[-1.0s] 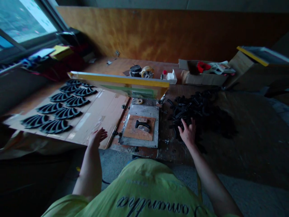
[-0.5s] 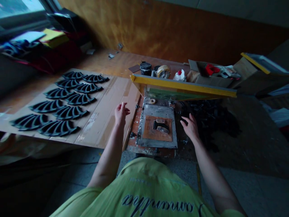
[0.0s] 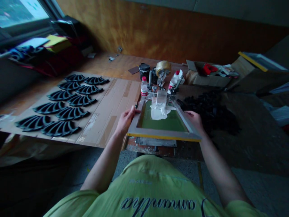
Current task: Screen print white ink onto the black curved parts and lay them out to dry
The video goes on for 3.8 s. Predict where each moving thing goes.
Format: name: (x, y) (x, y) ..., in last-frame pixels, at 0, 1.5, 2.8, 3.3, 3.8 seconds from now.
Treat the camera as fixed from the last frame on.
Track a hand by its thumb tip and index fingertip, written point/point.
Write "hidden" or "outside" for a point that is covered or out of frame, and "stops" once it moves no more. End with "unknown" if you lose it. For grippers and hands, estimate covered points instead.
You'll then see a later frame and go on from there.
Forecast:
yellow-edged screen printing frame: (162, 118) (156, 123) (168, 86) (168, 86) (160, 123)
small ink squeegee: (161, 99) (158, 122) hidden hidden (159, 101)
black curved part: hidden hidden (126, 120) (124, 122) (119, 126)
black curved part: hidden hidden (184, 118) (161, 124) hidden
left hand: (134, 107)/(140, 111) (141, 126)/(139, 122) (132, 124)/(132, 127) (130, 109)/(128, 113) (136, 113)/(139, 114)

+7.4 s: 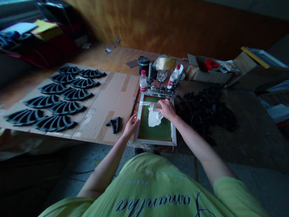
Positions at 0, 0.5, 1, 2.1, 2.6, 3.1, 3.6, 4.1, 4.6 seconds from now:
yellow-edged screen printing frame: (156, 119) (156, 119) (158, 119) (174, 79) (174, 79) (160, 117) (156, 119) (156, 119) (166, 101)
small ink squeegee: (156, 107) (157, 116) (161, 99) (161, 99) (161, 99) (161, 99) (157, 117) (158, 117) (162, 88)
black curved part: hidden hidden hidden (186, 121) (156, 120) hidden hidden hidden (159, 120)
left hand: (140, 120)/(137, 115) (140, 119)/(139, 117) (135, 108)/(139, 109) (111, 126)/(111, 133) (124, 96)/(127, 100) (132, 109)/(138, 109) (139, 123)/(136, 118) (139, 123)/(137, 118) (129, 90)/(138, 92)
right hand: (157, 110)/(158, 105) (159, 122)/(156, 122) (171, 96)/(174, 90) (186, 126)/(187, 123) (163, 121)/(158, 118) (178, 108)/(176, 103) (160, 122)/(157, 123) (157, 124)/(155, 123) (175, 106)/(176, 107)

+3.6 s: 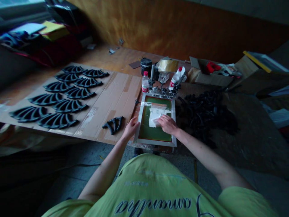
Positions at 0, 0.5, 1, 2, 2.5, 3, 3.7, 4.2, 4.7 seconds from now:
yellow-edged screen printing frame: (156, 120) (157, 120) (167, 102) (178, 81) (178, 81) (162, 117) (156, 120) (157, 120) (171, 90)
small ink squeegee: (158, 117) (159, 118) (164, 89) (164, 89) (164, 89) (164, 89) (158, 121) (157, 112) (165, 79)
black curved part: hidden hidden (159, 121) (128, 125) (102, 128) stops
black curved part: hidden hidden hidden (187, 120) (155, 120) hidden hidden hidden (159, 121)
left hand: (140, 123)/(137, 118) (140, 123)/(138, 118) (131, 90)/(140, 92) unknown
right hand: (161, 122)/(158, 123) (157, 124)/(156, 123) (176, 107)/(176, 108) (188, 125)/(184, 122) (157, 121)/(154, 120) (183, 108)/(180, 105) (161, 125)/(159, 126) (157, 118)/(155, 114) (168, 114)/(171, 116)

